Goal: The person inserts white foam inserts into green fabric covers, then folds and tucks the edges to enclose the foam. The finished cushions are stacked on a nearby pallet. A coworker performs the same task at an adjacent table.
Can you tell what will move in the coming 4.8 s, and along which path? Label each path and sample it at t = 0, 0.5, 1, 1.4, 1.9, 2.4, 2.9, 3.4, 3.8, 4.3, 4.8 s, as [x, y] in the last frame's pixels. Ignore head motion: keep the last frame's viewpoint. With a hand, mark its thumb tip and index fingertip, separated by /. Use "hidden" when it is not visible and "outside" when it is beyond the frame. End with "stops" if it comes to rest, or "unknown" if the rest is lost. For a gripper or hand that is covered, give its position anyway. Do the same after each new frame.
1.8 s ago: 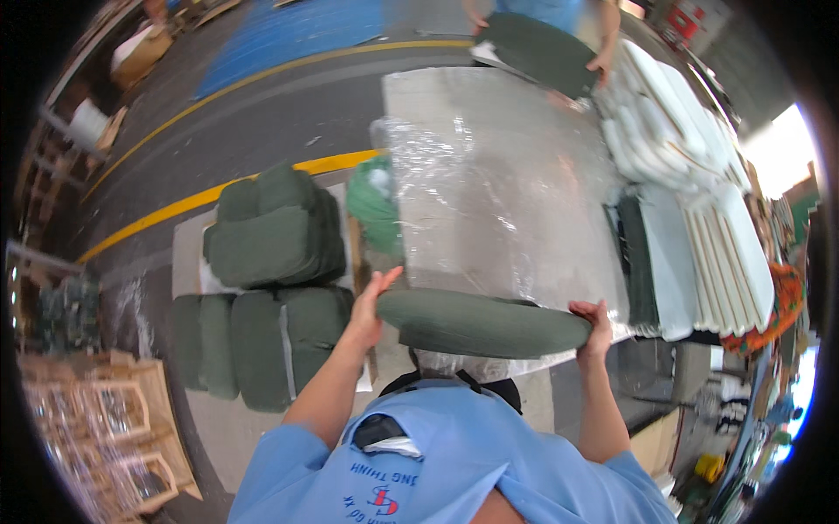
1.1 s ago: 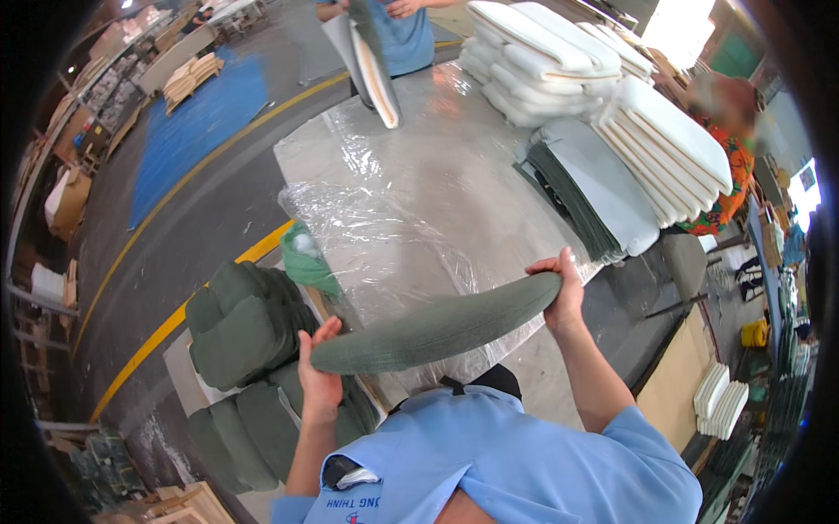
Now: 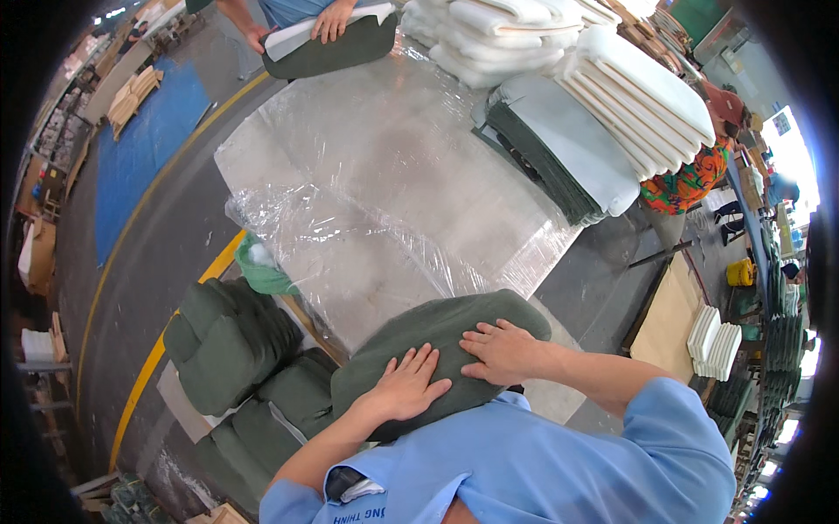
green covered cushion: [439, 351] [439, 362] [437, 354] [427, 365] [425, 364] [437, 370] [382, 448] [345, 478] [294, 446] [293, 438] [297, 431]
left hand: [445, 383]/[431, 352] [437, 355]/[423, 329] [430, 390]/[419, 360] [402, 363]/[392, 341] [358, 369]/[345, 368] [348, 371]/[349, 378] [339, 494]/[339, 477] [348, 510]/[348, 501] [335, 510]/[340, 506] [339, 463]/[352, 469] [350, 479]/[348, 479]
right hand: [468, 369]/[467, 343] [454, 347]/[456, 317] [452, 386]/[441, 363] [464, 336]/[462, 312] [516, 285]/[513, 280] [503, 279]/[490, 294] [434, 322]/[419, 303] [325, 373]/[326, 361] [252, 383]/[252, 370] [283, 382]/[276, 357] [309, 411]/[302, 390]

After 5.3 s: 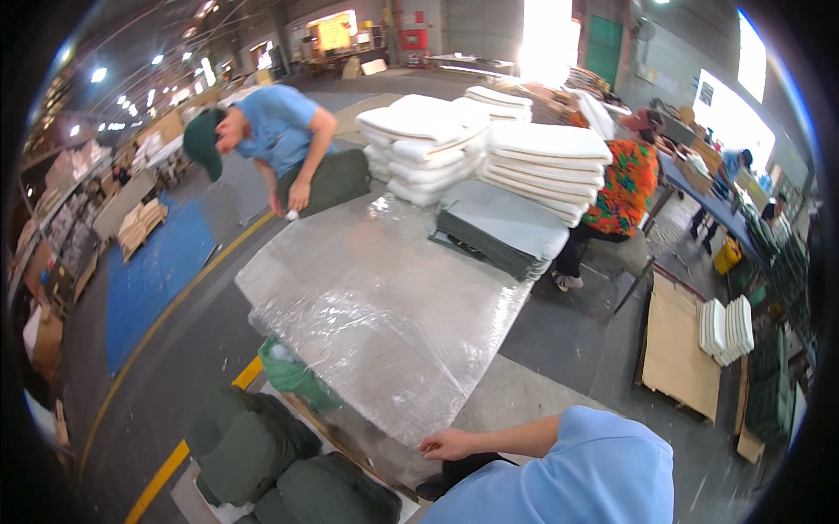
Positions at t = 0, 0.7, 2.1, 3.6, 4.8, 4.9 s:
white foam insert: [551, 141] [551, 141] [545, 140] [437, 332] [431, 314] [434, 312]
left hand: [392, 475]/[392, 474] [505, 399]/[496, 399] [486, 142]/[483, 160] [392, 399]/[404, 415] [336, 395]/[352, 385] [339, 394]/[356, 383]
right hand: [422, 458]/[419, 452] [590, 338]/[586, 333] [596, 150]/[591, 156] [493, 290]/[488, 293] [484, 246]/[475, 265] [490, 249]/[480, 266]

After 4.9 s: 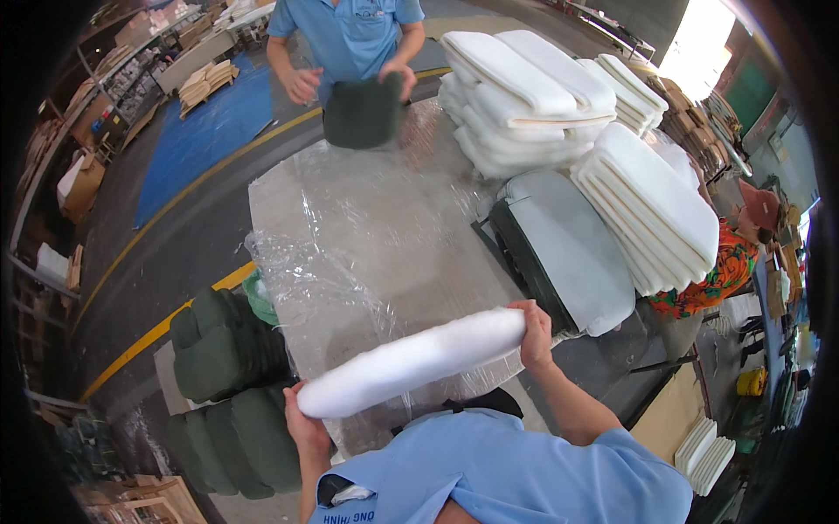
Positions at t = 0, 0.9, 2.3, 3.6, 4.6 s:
white foam insert: [412, 362] [429, 364] [433, 375] [447, 386] [425, 390]
green fabric cover with grey lining: [572, 252] [572, 252] [566, 243] [491, 255] [387, 295]
left hand: [285, 388]/[308, 380] [413, 388]/[395, 365] [414, 400]/[401, 379] [402, 387]/[384, 350] [337, 290]/[320, 237]
right hand: [529, 300]/[508, 310] [489, 294]/[478, 315] [511, 221]/[515, 204] [426, 245]/[419, 234] [415, 248]/[413, 240]

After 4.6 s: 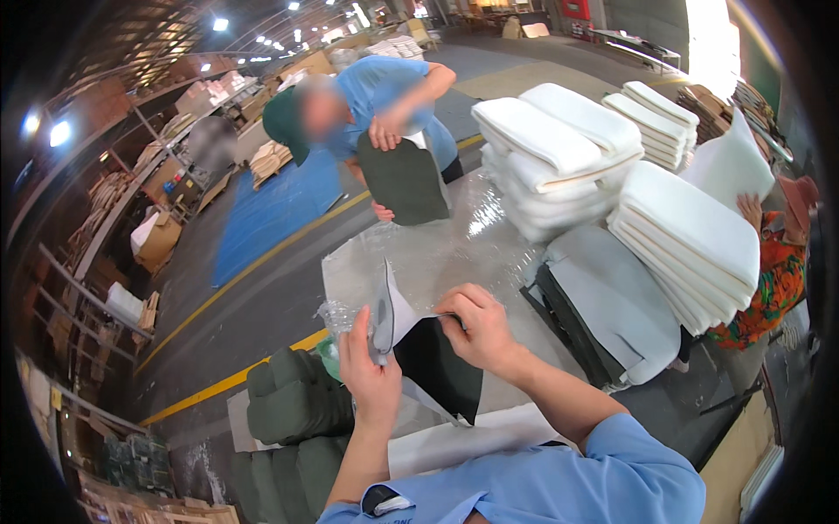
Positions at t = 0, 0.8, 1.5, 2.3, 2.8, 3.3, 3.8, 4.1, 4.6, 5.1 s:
green fabric cover with grey lining: [422, 354] [384, 363] [402, 368] [423, 379] [412, 367] [410, 365] [430, 374] [419, 367] [425, 365] [444, 385]
left hand: [383, 349]/[366, 309] [361, 353]/[358, 317] [377, 354]/[376, 345] [406, 376]/[408, 359] [406, 368]/[403, 351] [376, 367]/[378, 352] [420, 381]/[404, 357] [377, 358]/[373, 337] [415, 377]/[419, 360] [432, 417]/[452, 389]
right hand: [445, 315]/[441, 310] [396, 328]/[376, 323] [390, 336]/[396, 337] [398, 348]/[391, 332] [429, 342]/[431, 332] [429, 350]/[423, 336] [440, 339]/[431, 326] [423, 361]/[417, 350] [419, 330]/[411, 341] [406, 345]/[412, 348]

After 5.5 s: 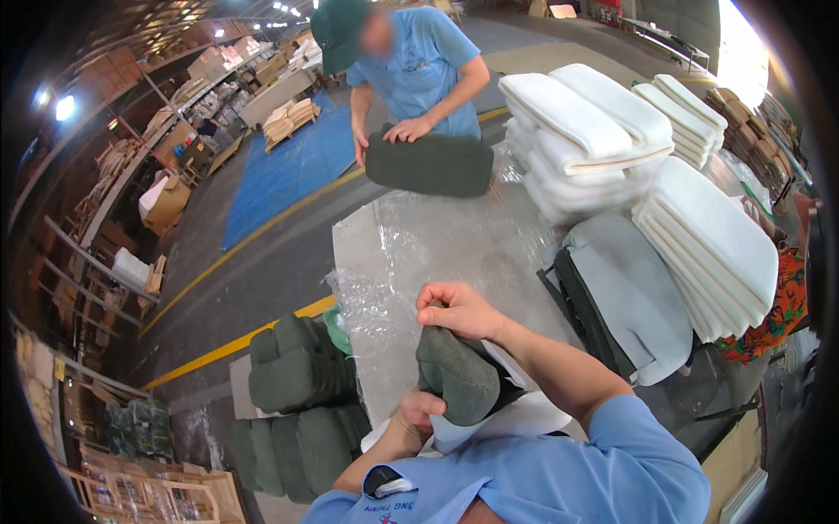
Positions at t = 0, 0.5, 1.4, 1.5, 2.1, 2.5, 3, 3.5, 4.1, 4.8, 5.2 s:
green fabric cover with grey lining: [463, 380] [393, 325] [393, 363] [394, 355] [456, 272] [460, 282] [424, 346] [402, 343] [445, 345] [455, 342] [441, 338]
left hand: [427, 406]/[461, 368] [368, 368]/[390, 315] [313, 347]/[351, 320] [318, 334]/[350, 315] [438, 338]/[433, 342] [388, 314]/[389, 312] [423, 313]/[404, 296] [373, 303]/[355, 283] [400, 324]/[405, 297] [408, 333]/[424, 324] [401, 313]/[403, 299]
right hand: [416, 315]/[420, 317] [447, 354]/[459, 337] [439, 319]/[449, 315] [451, 305]/[462, 306] [472, 257]/[476, 253] [550, 301]/[555, 277] [455, 318]/[443, 304] [444, 340]/[425, 319] [447, 289]/[447, 287] [452, 302]/[448, 308] [445, 334]/[444, 319]

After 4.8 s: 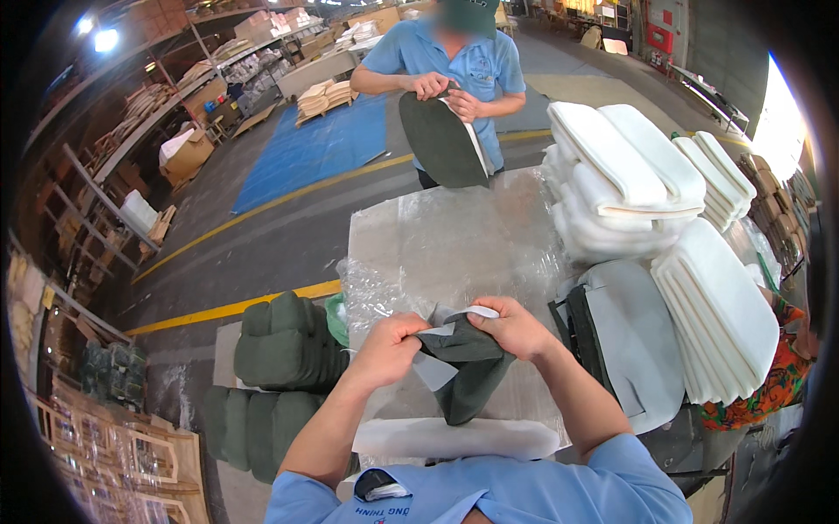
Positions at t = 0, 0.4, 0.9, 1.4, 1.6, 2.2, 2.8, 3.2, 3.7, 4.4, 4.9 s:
green fabric cover with grey lining: [461, 360] [449, 354] [458, 362] [463, 360] [472, 360] [420, 363] [389, 340] [434, 374] [440, 355] [472, 347] [452, 346]
left hand: [416, 342]/[434, 336] [414, 321]/[419, 307] [418, 325]/[418, 303] [425, 350]/[436, 334] [438, 398]/[463, 378] [355, 391]/[364, 330] [297, 336]/[359, 299] [368, 333]/[406, 327] [349, 323]/[392, 309] [432, 313]/[474, 310] [408, 305]/[445, 292]
right hand: [466, 320]/[461, 324] [453, 350]/[455, 335] [454, 355]/[441, 340] [461, 317]/[457, 309] [459, 312]/[458, 297] [464, 376]/[462, 345] [482, 334]/[492, 297] [472, 351]/[484, 341] [501, 343]/[513, 335] [442, 216]/[452, 230] [538, 306]/[519, 289]

